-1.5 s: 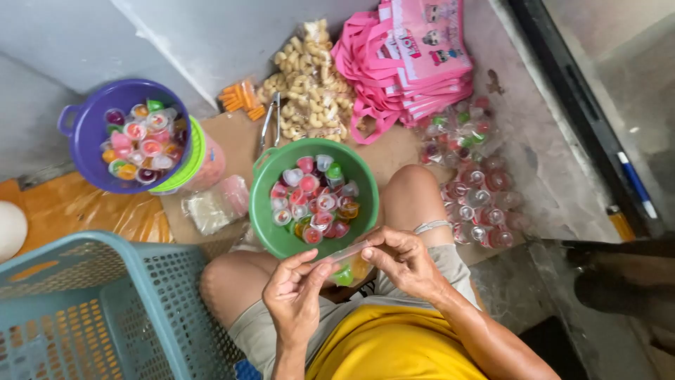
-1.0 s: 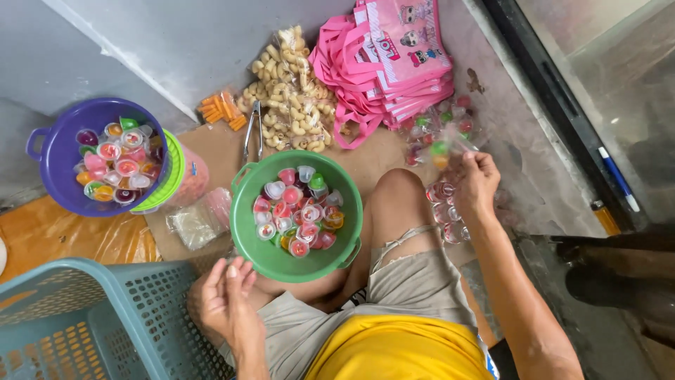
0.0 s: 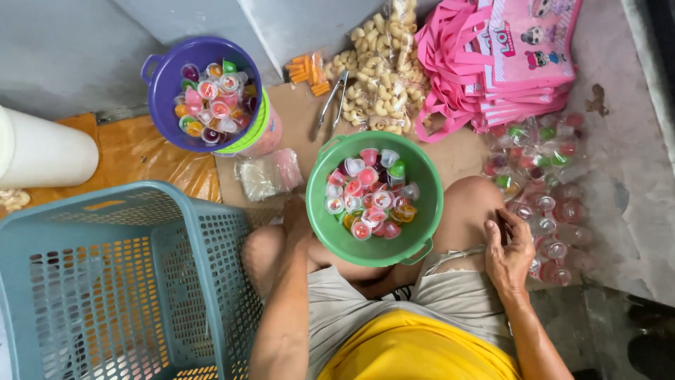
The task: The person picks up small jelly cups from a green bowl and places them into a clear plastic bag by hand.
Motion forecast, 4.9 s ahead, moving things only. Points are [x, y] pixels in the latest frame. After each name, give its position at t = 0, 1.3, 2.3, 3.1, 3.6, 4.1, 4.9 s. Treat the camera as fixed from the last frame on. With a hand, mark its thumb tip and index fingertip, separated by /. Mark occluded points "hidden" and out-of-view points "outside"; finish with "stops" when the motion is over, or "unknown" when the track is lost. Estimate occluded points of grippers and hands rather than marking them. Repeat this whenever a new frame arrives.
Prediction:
small clear plastic bag: hidden [284, 228] [325, 243] [315, 247] [314, 256] [308, 249] [316, 247]
white jelly cup: hidden hidden hidden [362, 253] [335, 258] [327, 247] [334, 246]
green jelly cup: [397, 169] [397, 169] [397, 169] [397, 169] [397, 169] [384, 194] [359, 245]
left hand: [309, 204]/[302, 204] [270, 236]/[260, 222] [337, 270]/[317, 245] [344, 257]/[332, 244] [340, 268]/[324, 249] [326, 261]/[313, 237] [327, 256]/[330, 250]
right hand: [488, 223]/[500, 212] [419, 252]/[428, 226] [380, 206]/[376, 199] [376, 254]/[374, 257] [352, 271]/[342, 259] [383, 182]/[396, 170] [358, 269]/[360, 256]

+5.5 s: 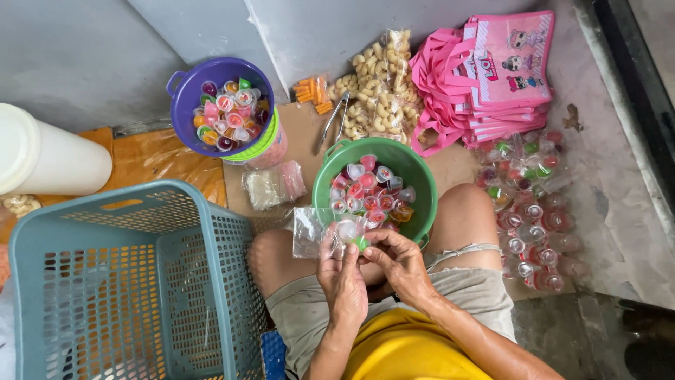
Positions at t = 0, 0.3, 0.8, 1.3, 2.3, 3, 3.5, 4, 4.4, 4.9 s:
small clear plastic bag: [325, 232] [330, 239] [323, 246] [319, 243] [324, 244] [316, 245] [330, 245] [362, 254] stops
white jelly cup: [346, 229] [344, 229] [331, 237] [323, 234] [329, 231] [314, 238] [324, 242] hidden hidden hidden
green jelly cup: [362, 244] [351, 242] [339, 248] [327, 250] [324, 251] [320, 253] [339, 254] [374, 257] stops
pink jelly cup: hidden hidden hidden hidden [345, 235] [332, 233] [342, 236] [360, 251] stops
left hand: [354, 249]/[338, 223] [364, 253]/[342, 225] [346, 257]/[322, 227] [331, 254]/[318, 233] [336, 248]/[328, 235] [339, 244]/[322, 231] [330, 255]/[324, 228] [351, 244]/[354, 241] [351, 248]/[355, 243] [351, 249]/[357, 246]
right hand: [367, 254]/[364, 239] [367, 252]/[361, 240] [358, 259]/[354, 259] [371, 212]/[387, 206] [363, 249]/[357, 237] [361, 249]/[345, 244] [366, 239]/[361, 238] [382, 244]/[385, 228] [386, 236]/[393, 222] [383, 238]/[391, 222]

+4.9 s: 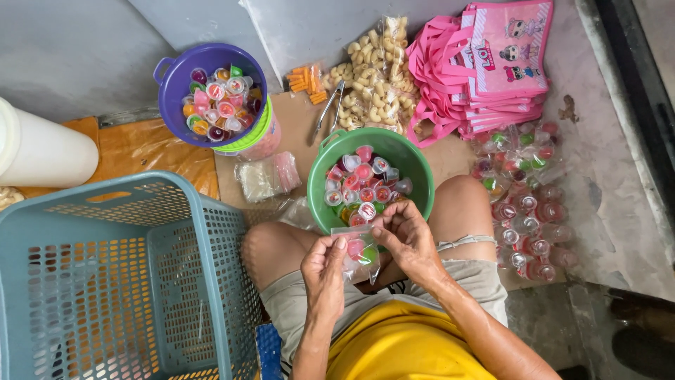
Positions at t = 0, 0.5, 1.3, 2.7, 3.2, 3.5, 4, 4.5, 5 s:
small clear plastic bag: [358, 251] [362, 250] [364, 254] [363, 255] [364, 258] [361, 257] [355, 253] [397, 253] [523, 194]
green jelly cup: [368, 254] [374, 256] [376, 258] [380, 262] [381, 262] [374, 261] [367, 256] [410, 257] [523, 209]
pink jelly cup: [354, 248] [360, 250] [363, 253] hidden [367, 259] [361, 259] [353, 255] [394, 258] [510, 197]
left hand: [344, 244]/[350, 241] [349, 245]/[355, 244] [352, 248]/[358, 246] [366, 254]/[352, 233] [360, 252]/[346, 235] [351, 251]/[338, 235] [333, 249]/[324, 241] [372, 249]/[362, 238] [344, 200]/[336, 187]
right hand: [377, 233]/[385, 216] [374, 238]/[385, 218] [373, 240]/[383, 221] [373, 245]/[382, 226] [374, 246]/[383, 226] [370, 245]/[382, 225] [374, 242]/[394, 222] [426, 241]/[434, 217] [546, 195]/[538, 190]

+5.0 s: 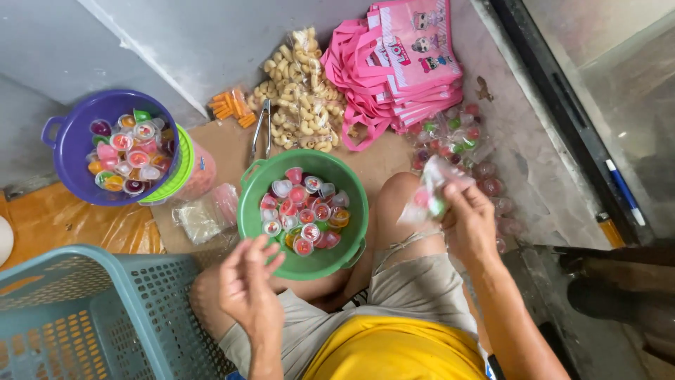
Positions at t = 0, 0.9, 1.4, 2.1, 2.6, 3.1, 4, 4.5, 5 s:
small clear plastic bag: hidden hidden hidden hidden hidden [166, 288] [204, 321] [220, 309] [230, 305]
pink jelly cup: hidden hidden hidden hidden hidden hidden hidden [264, 274] [245, 291]
left hand: [255, 253]/[247, 239] [243, 255]/[234, 253] [232, 262]/[233, 263] [231, 262]/[230, 259] [227, 259]/[227, 257] [172, 292]/[139, 298] [225, 308]/[219, 313] [231, 293]/[232, 297] [251, 300]/[241, 295]
right hand: [451, 189]/[444, 185] [393, 224]/[406, 203] [389, 216]/[403, 204] [388, 213]/[402, 201] [390, 213]/[404, 201] [395, 211]/[404, 202] [273, 273]/[263, 263] [276, 268]/[275, 277] [267, 273]/[261, 269]

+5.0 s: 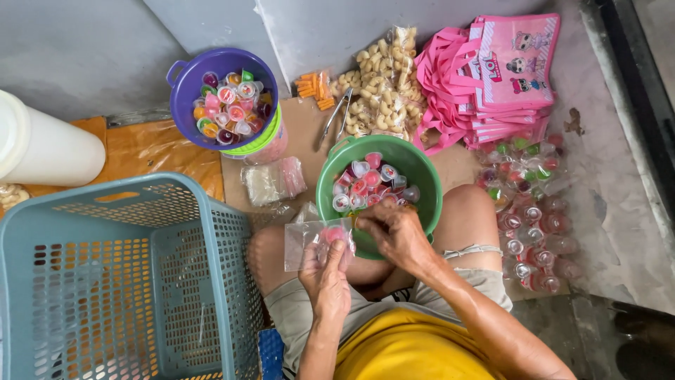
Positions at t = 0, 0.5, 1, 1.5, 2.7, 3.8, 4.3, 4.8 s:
small clear plastic bag: [319, 244] [312, 243] [320, 245] [320, 242] [329, 245] [352, 249] [369, 261] [374, 247]
pink jelly cup: [334, 235] [329, 233] [334, 234] [329, 231] [333, 233] [343, 253] [351, 254] [360, 255]
white jelly cup: hidden hidden [352, 241] hidden [342, 247] [358, 262] [369, 256] [380, 250]
dark purple jelly cup: hidden hidden hidden hidden [353, 231] [362, 239] [368, 250] [366, 250]
left hand: [339, 245]/[329, 239] [330, 243]/[320, 231] [340, 247]/[329, 242] [339, 245]/[329, 230] [355, 249]/[342, 233] [324, 258]/[329, 229] [363, 267]/[358, 240] [359, 238]/[366, 246]
right hand: [363, 226]/[359, 219] [395, 184]/[387, 168] [361, 248]/[357, 234] [392, 172]/[385, 167] [366, 240]/[371, 228] [372, 250]/[366, 241] [385, 245]/[376, 243] [389, 232]/[390, 212]

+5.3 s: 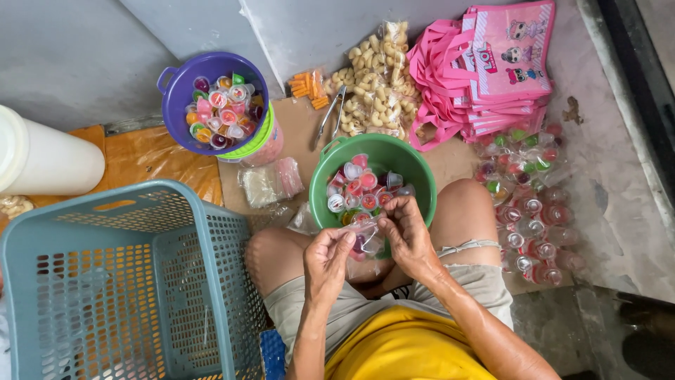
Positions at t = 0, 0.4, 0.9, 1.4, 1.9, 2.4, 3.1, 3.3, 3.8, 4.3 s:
small clear plastic bag: [365, 244] [366, 246] [369, 250] [368, 249] [367, 247] [363, 245] [366, 251] [369, 255] [369, 263] [389, 259]
pink jelly cup: [358, 254] [360, 254] [359, 255] [359, 256] [359, 255] [358, 254] [360, 266] [360, 270] [362, 279] [384, 274]
white jelly cup: [373, 245] [374, 246] [374, 246] [374, 246] [374, 246] [374, 244] [376, 255] [377, 258] [379, 267] [401, 262]
dark purple jelly cup: [359, 244] [362, 242] [361, 242] [360, 242] [358, 242] [356, 241] [363, 254] [363, 256] [362, 264] [381, 258]
left hand: [355, 234]/[357, 233] [358, 234]/[356, 220] [371, 230]/[353, 210] [366, 231]/[349, 206] [354, 238]/[337, 209] [342, 236]/[330, 229] [365, 246]/[365, 236] [361, 244]/[364, 242] [359, 249]/[358, 247] [365, 248]/[375, 243]
right hand: [382, 219]/[383, 208] [375, 225]/[381, 210] [378, 224]/[386, 208] [376, 227]/[387, 210] [378, 224]/[392, 210] [378, 223]/[390, 212] [368, 242]/[378, 220] [373, 242]/[386, 218] [390, 243]/[408, 224] [409, 231]/[421, 220]

